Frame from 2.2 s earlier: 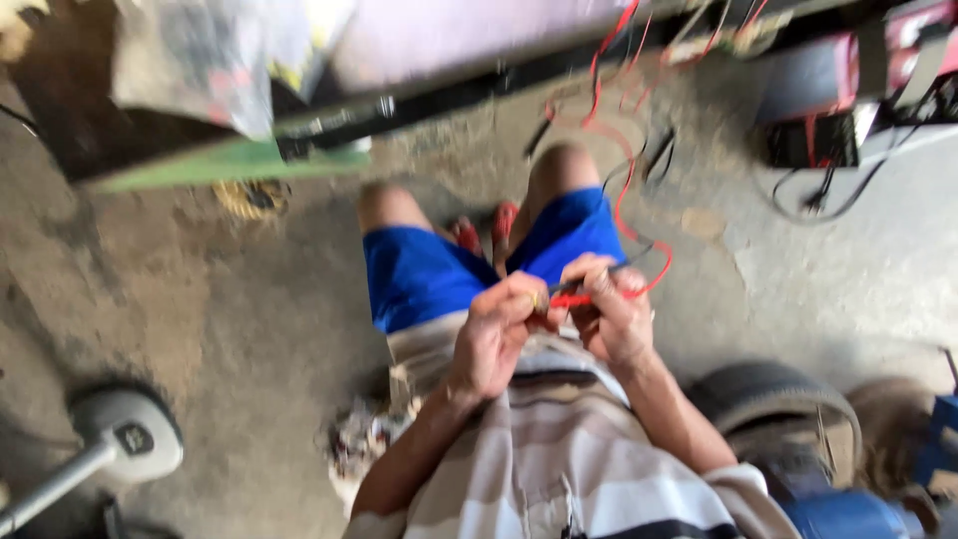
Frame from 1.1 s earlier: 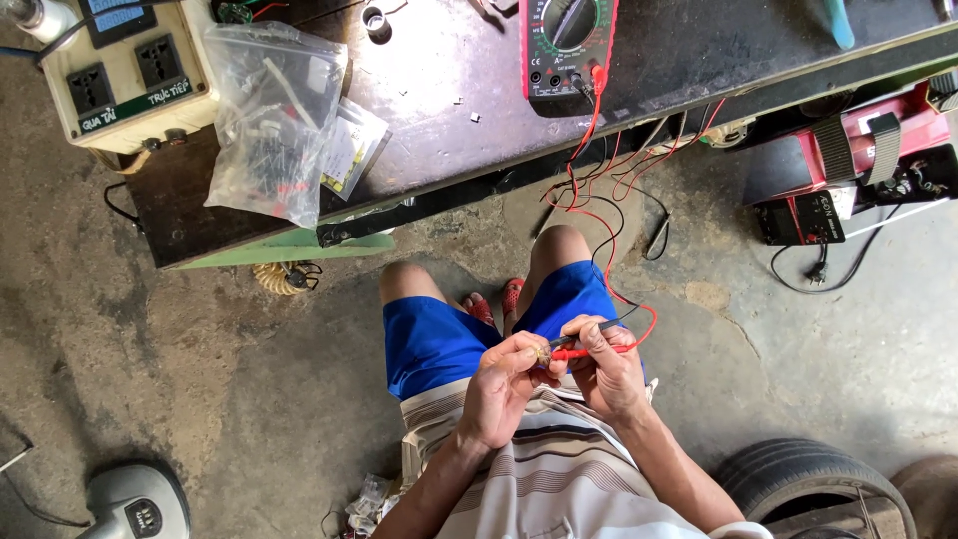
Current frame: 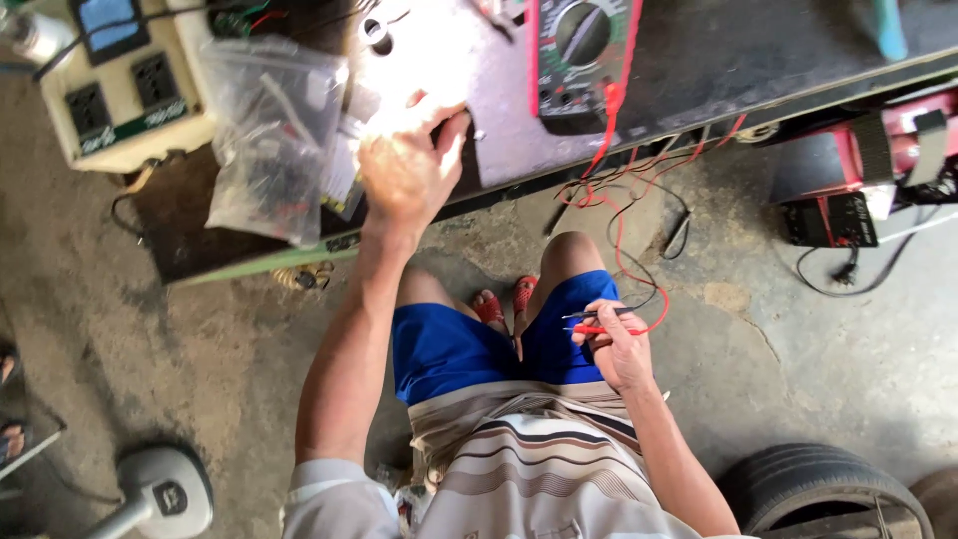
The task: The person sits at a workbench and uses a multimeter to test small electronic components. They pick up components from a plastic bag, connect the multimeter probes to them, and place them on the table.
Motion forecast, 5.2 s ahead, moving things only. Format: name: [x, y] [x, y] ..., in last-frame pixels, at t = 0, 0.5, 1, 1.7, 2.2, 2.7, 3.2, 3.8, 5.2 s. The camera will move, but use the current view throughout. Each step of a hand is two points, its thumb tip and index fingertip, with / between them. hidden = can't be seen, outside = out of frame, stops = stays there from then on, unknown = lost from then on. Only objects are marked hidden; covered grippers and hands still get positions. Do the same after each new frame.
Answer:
red and black multimeter probes: [596, 323] [597, 326] [604, 348] [592, 366] stops
small yellowish capacitor: [479, 135] [517, 253] [548, 353] [552, 371] [550, 374] [553, 373] [555, 377] [555, 381] [553, 372]
left hand: [457, 120]/[461, 119] [477, 215]/[479, 210] [545, 358]/[541, 349] [545, 370]/[537, 355] [544, 373]/[536, 358] [548, 374]/[539, 359] [554, 376]/[543, 363] [552, 375]/[544, 363] [545, 372]/[551, 361]
right hand: [606, 307]/[591, 309] [603, 312]/[590, 314] [623, 331]/[601, 338] [608, 345]/[587, 355] stops

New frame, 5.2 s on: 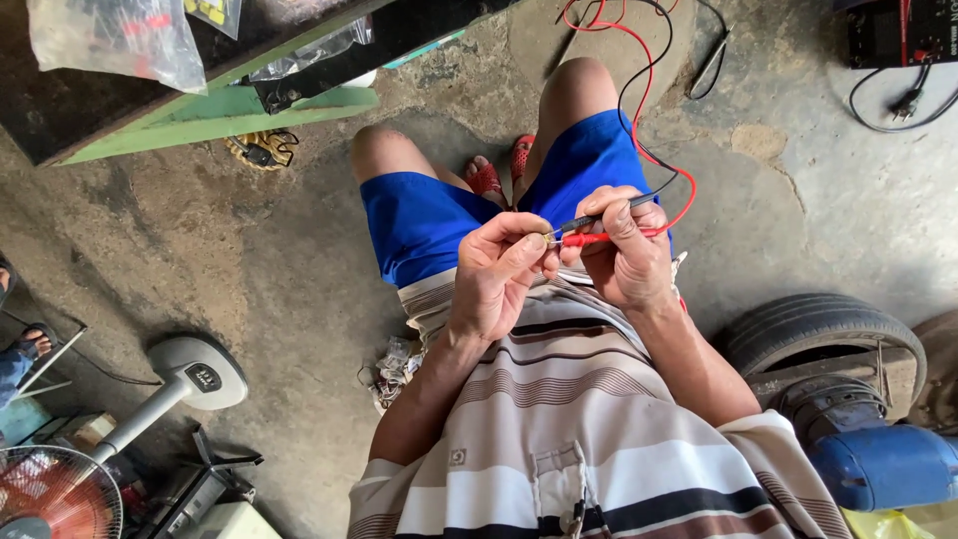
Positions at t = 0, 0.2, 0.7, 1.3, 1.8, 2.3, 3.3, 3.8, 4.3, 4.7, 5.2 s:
red and black multimeter probes: [596, 229] [596, 229] [597, 229] [622, 202] [604, 200] [611, 205] [606, 218] stops
small yellowish capacitor: [548, 240] [548, 239] [548, 239] hidden hidden outside stops
small whitish capacitor: outside outside outside outside hidden hidden [554, 227] stops
left hand: [540, 241]/[547, 226] [540, 241]/[546, 227] [540, 238]/[546, 226] [377, 62]/[382, 44] outside [495, 55]/[501, 63] [544, 228]/[537, 205] [548, 235]/[537, 211] stops
right hand: [621, 203]/[594, 216] [619, 204]/[592, 217] [617, 203]/[593, 216] [648, 179]/[618, 187] [622, 177]/[599, 188] [633, 182]/[606, 186] [633, 193]/[604, 204] [630, 199]/[600, 211] [622, 200]/[593, 210] [625, 200]/[596, 213] [630, 194]/[597, 208]

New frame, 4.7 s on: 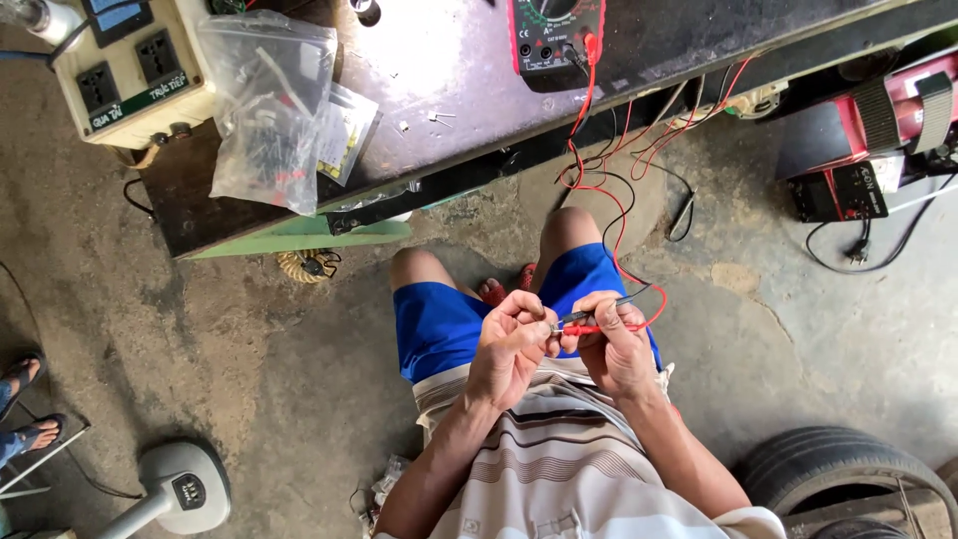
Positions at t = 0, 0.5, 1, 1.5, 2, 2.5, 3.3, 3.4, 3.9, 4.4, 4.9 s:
red and black multimeter probes: [590, 322] [591, 320] [591, 314] [595, 295] [596, 285] stops
small whitish capacitor: [552, 328] [553, 326] [549, 320] [472, 226] [393, 128] stops
large clear plastic bag of components: [269, 111] [269, 111] [269, 111] [269, 111] [269, 111] [219, 91] [211, 114] [213, 113] [223, 111] [168, 139] [201, 142]
left hand: [547, 325]/[539, 311] [548, 325]/[539, 312] [542, 314]/[535, 306] [391, 155]/[395, 142] [299, 115]/[288, 97] [278, 144]/[241, 120] [248, 156]/[212, 140] [257, 155]/[190, 141] [249, 163]/[210, 152] [154, 181]/[161, 166] [200, 183]/[165, 161]
right hand: [607, 303]/[586, 313] [610, 299]/[586, 310] [611, 292]/[590, 302] [606, 279]/[592, 282] [605, 267]/[591, 275] [603, 264]/[594, 271] stops

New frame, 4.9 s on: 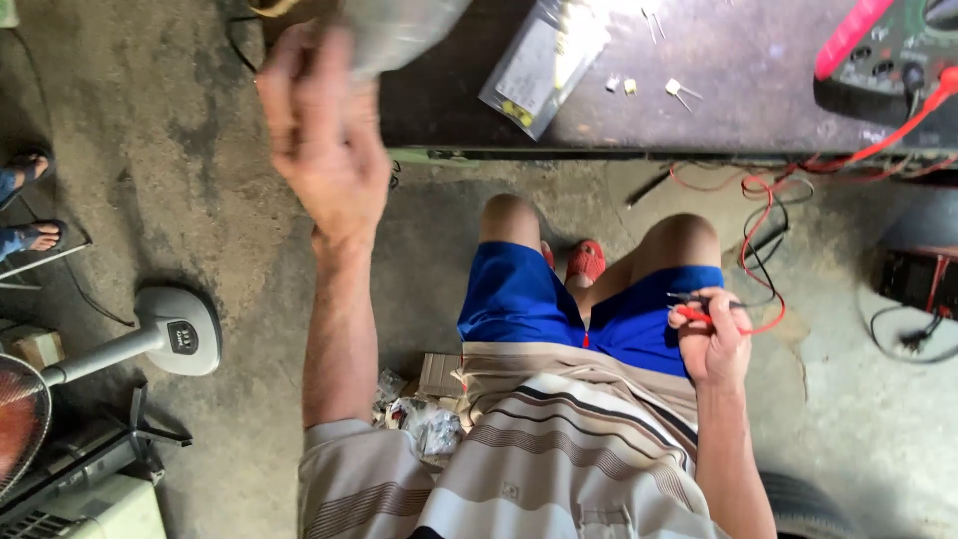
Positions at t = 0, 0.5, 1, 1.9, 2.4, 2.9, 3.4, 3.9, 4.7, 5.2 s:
large clear plastic bag of components: [397, 27] [409, 60] stops
small clear zip bag with white label: hidden hidden hidden [524, 150] [536, 152] [524, 154] [535, 158] [548, 162] [559, 149] [547, 151]
left hand: [368, 78]/[345, 39] [489, 158]/[484, 155] [492, 106]/[463, 102] [497, 138]/[494, 119] [541, 141]/[524, 124] [515, 159]/[505, 143] [507, 137]/[494, 159] [522, 162]/[541, 161] [554, 150]/[547, 152] [536, 157]/[527, 159]

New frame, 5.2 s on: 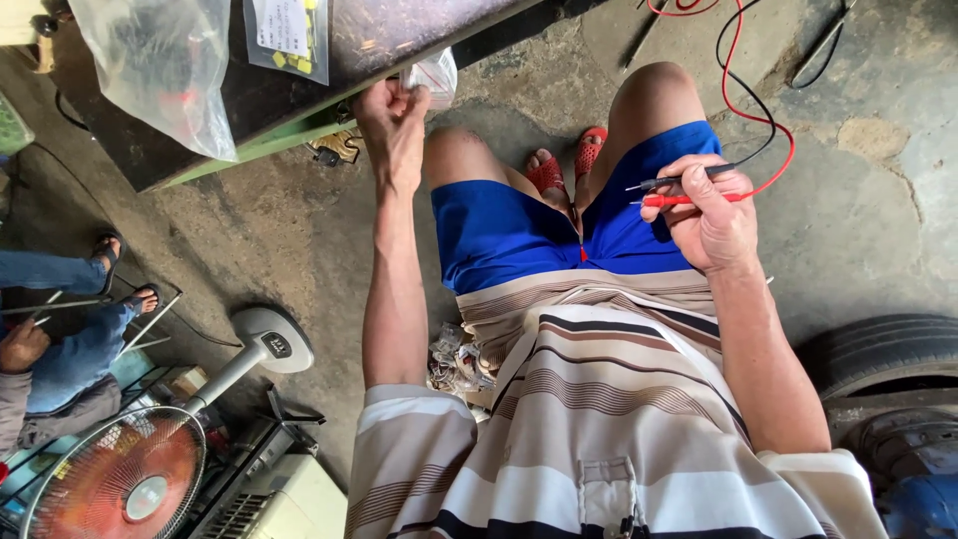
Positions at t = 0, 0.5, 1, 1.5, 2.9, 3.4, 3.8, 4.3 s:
red and black multimeter probes: [674, 192] [676, 189] [682, 192] [653, 242] [705, 264] [710, 266] [719, 277] [726, 272]
small clear zip bag with white label: [431, 76] [439, 76] [457, 112] [531, 271] [591, 283] [592, 282] [588, 289] [592, 303]
left hand: [423, 89]/[414, 95] [441, 87]/[417, 70] [465, 157]/[452, 126] [477, 281]/[491, 254] [597, 316]/[591, 273] [610, 307]/[602, 280] [616, 304]/[604, 278] [599, 319]/[590, 286]
right hand: [690, 166]/[669, 178] [691, 167]/[671, 178] [706, 160]/[679, 183] [615, 249]/[586, 245] [645, 278]/[691, 274] [642, 263]/[696, 281] [639, 276]/[698, 295] [654, 267]/[706, 288]

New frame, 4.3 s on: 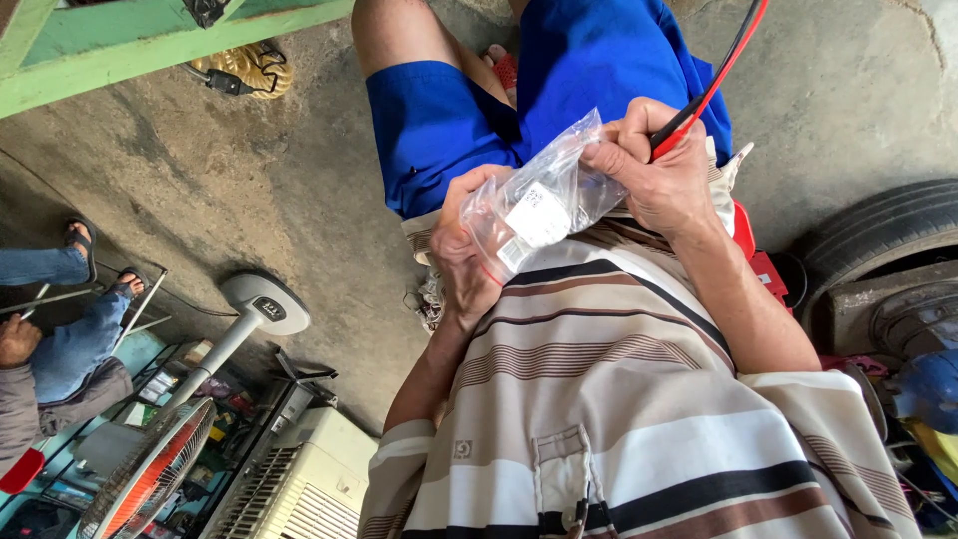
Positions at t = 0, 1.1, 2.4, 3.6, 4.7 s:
red and black multimeter probes: [669, 136] [529, 177] outside outside hidden
small clear zip bag with white label: [534, 210] [441, 227] [509, 153] stops
small clear bag of black components: hidden [497, 149] outside outside hidden
left hand: [514, 218]/[508, 182] [412, 234]/[414, 236] outside outside unknown
right hand: [583, 146]/[647, 162] [479, 213]/[531, 200] outside/[663, 26] outside unknown

